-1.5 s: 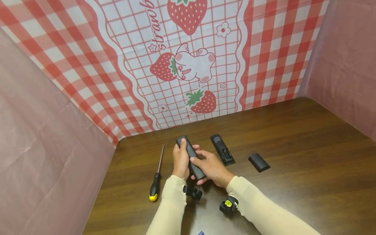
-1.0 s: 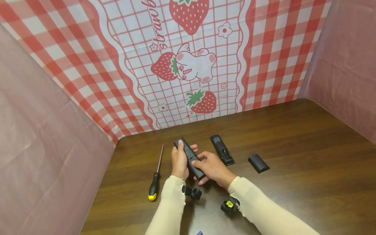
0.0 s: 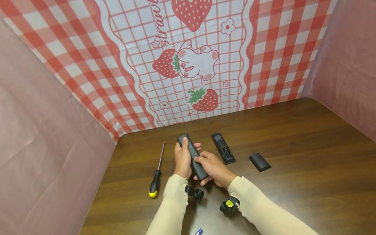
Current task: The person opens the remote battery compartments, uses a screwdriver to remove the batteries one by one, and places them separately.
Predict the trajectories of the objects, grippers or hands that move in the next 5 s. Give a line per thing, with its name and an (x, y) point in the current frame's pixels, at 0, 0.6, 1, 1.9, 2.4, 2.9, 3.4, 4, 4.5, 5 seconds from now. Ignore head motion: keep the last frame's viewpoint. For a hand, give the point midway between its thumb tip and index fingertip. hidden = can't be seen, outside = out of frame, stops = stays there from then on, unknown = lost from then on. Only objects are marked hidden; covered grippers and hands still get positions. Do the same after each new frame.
black remote control: (193, 157) (193, 157) (190, 157) (190, 157) (193, 158) (194, 157) (191, 156) (189, 154) (188, 155) (185, 155)
left hand: (190, 138) (190, 138) (188, 138) (188, 138) (190, 139) (192, 138) (189, 138) (186, 137) (184, 137) (181, 137)

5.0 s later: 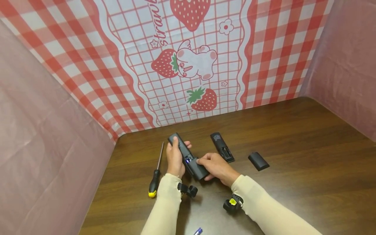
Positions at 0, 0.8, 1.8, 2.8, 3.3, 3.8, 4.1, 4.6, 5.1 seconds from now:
black battery cover: (199, 169) (200, 165) (203, 165) (210, 171) (213, 176) (214, 176) (214, 176) (214, 180) (214, 180)
right hand: (201, 162) (203, 160) (207, 159) (213, 164) (216, 165) (217, 164) (217, 164) (218, 164) (215, 160)

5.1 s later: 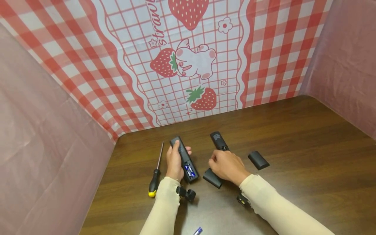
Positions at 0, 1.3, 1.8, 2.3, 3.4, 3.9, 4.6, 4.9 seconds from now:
black remote control: (184, 159) (190, 160) (191, 159) (191, 158) (192, 155) stops
left hand: (183, 141) (189, 140) (190, 140) (190, 139) (190, 136) (190, 139) (179, 140) (169, 146)
right hand: (215, 160) (202, 154) (197, 148) (195, 147) (194, 145) (192, 149) (191, 145) (192, 145)

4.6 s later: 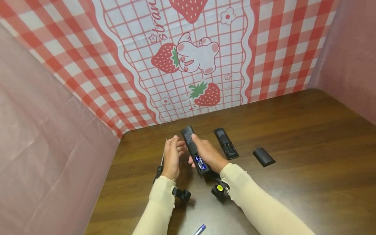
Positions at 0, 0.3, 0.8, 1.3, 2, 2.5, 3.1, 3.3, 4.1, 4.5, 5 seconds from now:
black remote control: (194, 150) (195, 150) (198, 148) (199, 146) (199, 145) (201, 144) stops
black and yellow screwdriver: (160, 167) (160, 167) (160, 167) (160, 167) (160, 166) (158, 168) (158, 171) (159, 173) (163, 182) (164, 181) (166, 179)
left hand: (181, 137) (172, 144) (161, 154) (161, 164) (164, 169) (161, 171) (161, 173) (165, 174) (170, 183) (171, 183) (172, 180)
right hand: (194, 142) (195, 143) (197, 140) (198, 137) (198, 137) (200, 136) (201, 135) (202, 136) stops

